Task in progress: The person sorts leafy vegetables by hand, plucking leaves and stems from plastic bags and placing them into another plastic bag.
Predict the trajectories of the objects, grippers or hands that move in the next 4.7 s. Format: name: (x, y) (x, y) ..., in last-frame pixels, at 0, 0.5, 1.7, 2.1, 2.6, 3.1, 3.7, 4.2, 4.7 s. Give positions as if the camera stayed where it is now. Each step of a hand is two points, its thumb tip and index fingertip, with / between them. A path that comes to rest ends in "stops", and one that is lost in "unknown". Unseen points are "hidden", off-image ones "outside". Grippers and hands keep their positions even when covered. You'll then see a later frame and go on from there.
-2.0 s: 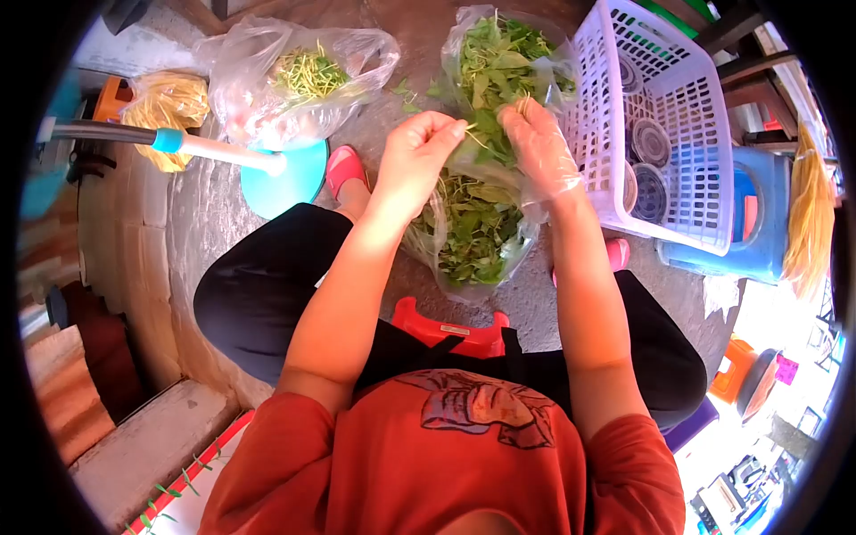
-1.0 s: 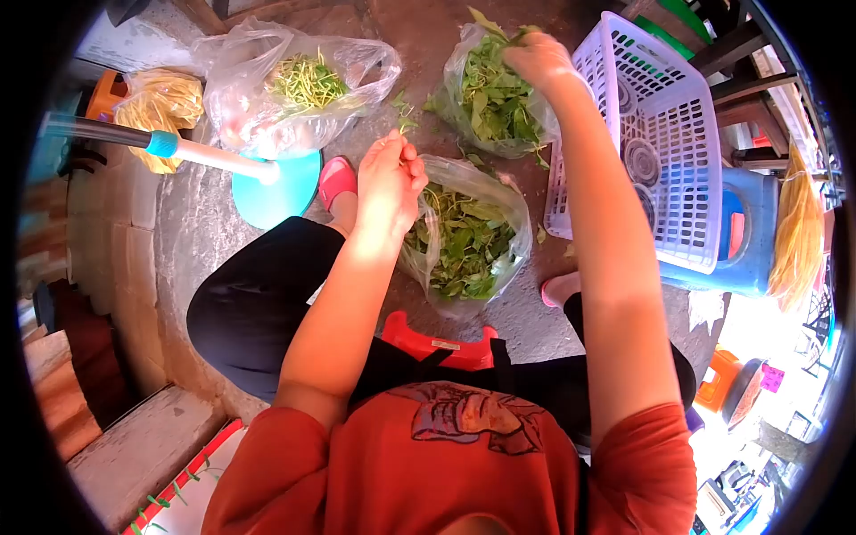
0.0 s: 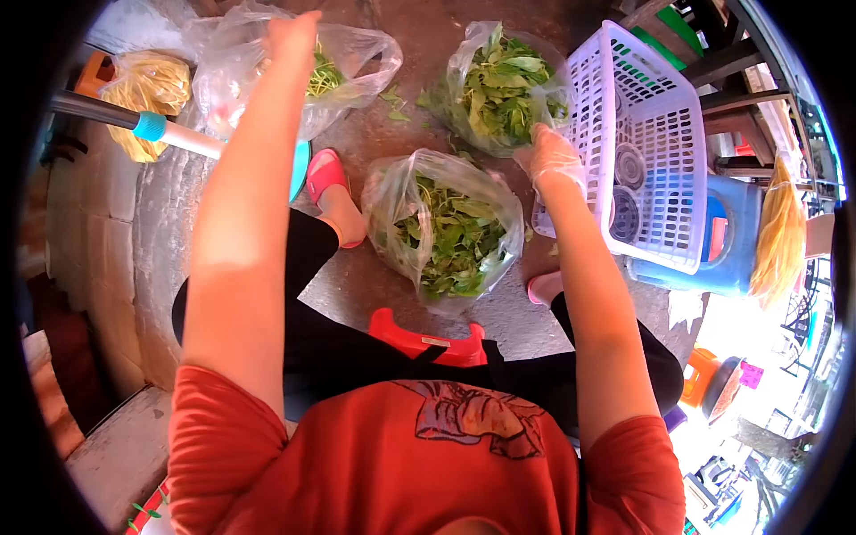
clear plastic bag of leafy greens with stems: (445, 231) (445, 231) (458, 230) (461, 232) (482, 257) stops
left hand: (315, 16)/(280, 21) (492, 209)/(497, 202) (402, 246)/(403, 231) (444, 228)/(441, 204) (468, 215)/(471, 211) (480, 216)/(483, 215) (504, 226)/(501, 206) (508, 192)/(504, 193) (500, 188)/(502, 181)
right hand: (530, 151)/(539, 143) (534, 71)/(547, 57) (484, 193)/(471, 190) (496, 220)/(503, 189) (514, 237)/(505, 230) (542, 233)/(540, 231) (515, 240)/(521, 233) (522, 195)/(518, 203) (523, 245)/(516, 251)

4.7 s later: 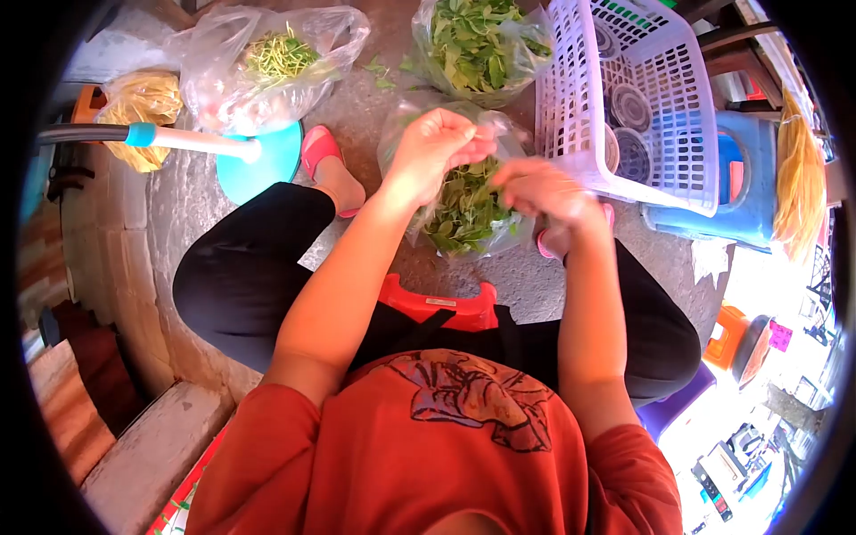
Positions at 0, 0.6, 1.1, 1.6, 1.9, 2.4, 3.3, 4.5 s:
leafy green sprig: hidden (475, 183) (515, 164) (509, 190) (506, 210) (501, 217) (490, 203) hidden
thin pale green stem piece: hidden hidden hidden hidden hidden (455, 196) (375, 118) hidden
left hand: (469, 126)/(473, 121) (459, 152)/(464, 154) (432, 142)/(434, 154) (487, 185)/(485, 192) (486, 181)/(480, 192) (472, 161)/(474, 175) (378, 108)/(395, 118) (261, 23)/(265, 29)
right hand: (509, 186)/(503, 193) (484, 189)/(486, 189) (538, 148)/(535, 152) (532, 169)/(522, 143) (518, 177)/(511, 161) (484, 172)/(487, 176) (473, 167)/(477, 165) outside

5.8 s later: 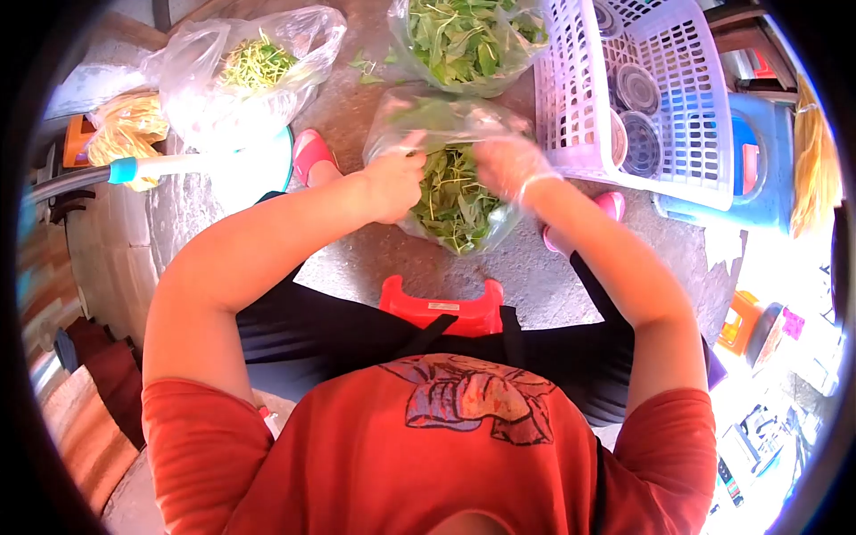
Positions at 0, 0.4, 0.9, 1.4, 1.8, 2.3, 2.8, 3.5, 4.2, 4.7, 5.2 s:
clear plastic bag of leafy greens with stems: (449, 177) (449, 145) (443, 153) (453, 161) (460, 170) (452, 174) stops
leafy green sprig: hidden hidden hidden hidden hidden (451, 145) (485, 105) (475, 111) (472, 77) hidden hidden
thin pale green stem piece: hidden hidden hidden hidden hidden hidden hidden (448, 112) (337, 87) hidden hidden
left hand: (399, 198)/(394, 197) (387, 129)/(375, 110) (364, 113)/(374, 111) (378, 122)/(388, 130) (386, 129)/(392, 133) (426, 132)/(441, 108) (442, 126)/(443, 122) (449, 120)/(450, 121) (329, 76)/(336, 74) (247, 49)/(252, 49) (406, 100)/(406, 91)
right hand: (491, 168)/(486, 156) (514, 132)/(509, 118) (508, 126)/(490, 112) (471, 176)/(465, 171) (432, 149)/(436, 141) (485, 148)/(468, 131) (531, 125)/(514, 81) (488, 101)/(496, 96) (478, 45)/(485, 46) outside (476, 170)/(478, 166)

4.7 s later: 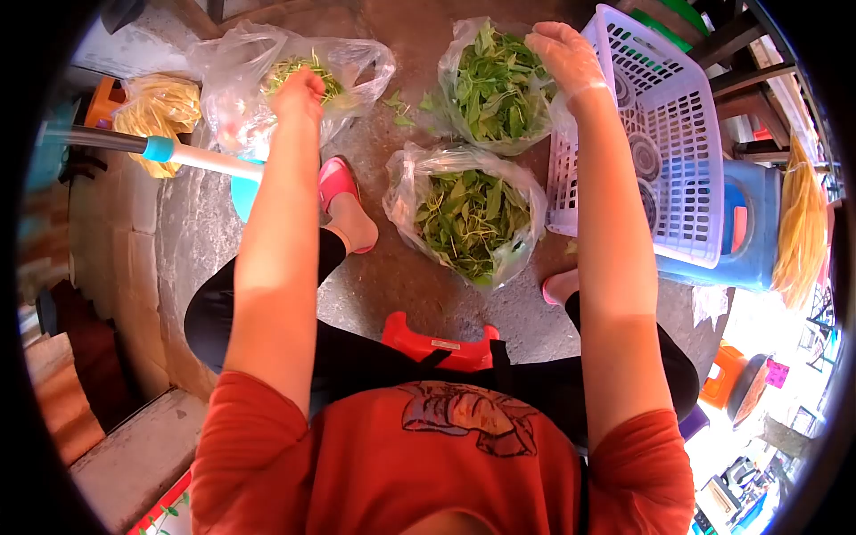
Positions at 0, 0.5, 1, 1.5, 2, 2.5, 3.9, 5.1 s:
leafy green sprig: hidden hidden (511, 196) (490, 228) (490, 229) (494, 217) (469, 213) (477, 87)
left hand: (303, 66)/(307, 67) (445, 149)/(446, 140) (498, 181)/(493, 184) (482, 186)/(477, 190) (492, 187)/(484, 194) (484, 167)/(485, 182) (470, 165)/(466, 178) (463, 190)/(467, 184)
right hand: (529, 40)/(540, 29) (492, 221)/(492, 218) (526, 196)/(532, 190) (508, 198)/(503, 181) (510, 191)/(510, 188) (529, 157)/(518, 155) (479, 180)/(484, 177) (542, 29)/(542, 22)

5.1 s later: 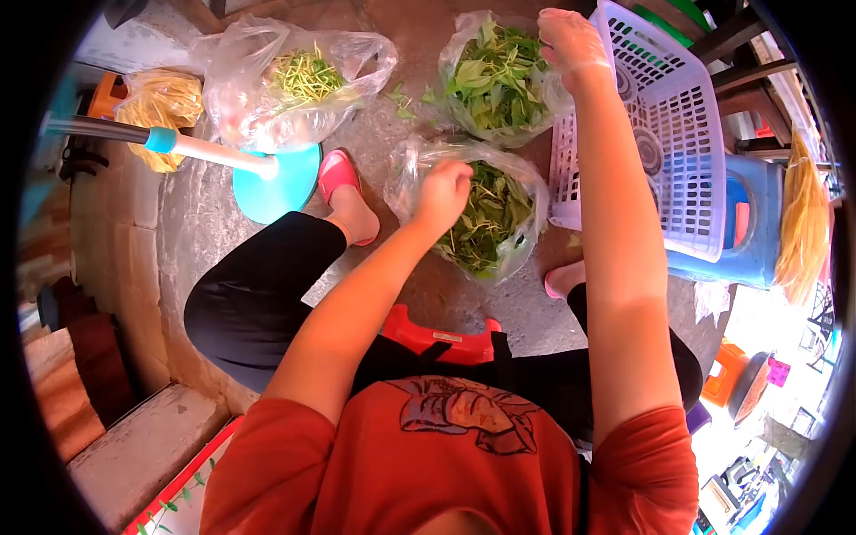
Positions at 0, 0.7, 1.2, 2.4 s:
thin pale green stem piece: hidden hidden (467, 207) (471, 166)
left hand: (465, 181)/(469, 174) (445, 229)/(436, 226) (459, 217)/(457, 216) (464, 178)/(468, 177)
right hand: (543, 20)/(543, 14) (508, 207)/(521, 187) (507, 169)/(503, 170) (491, 163)/(488, 163)

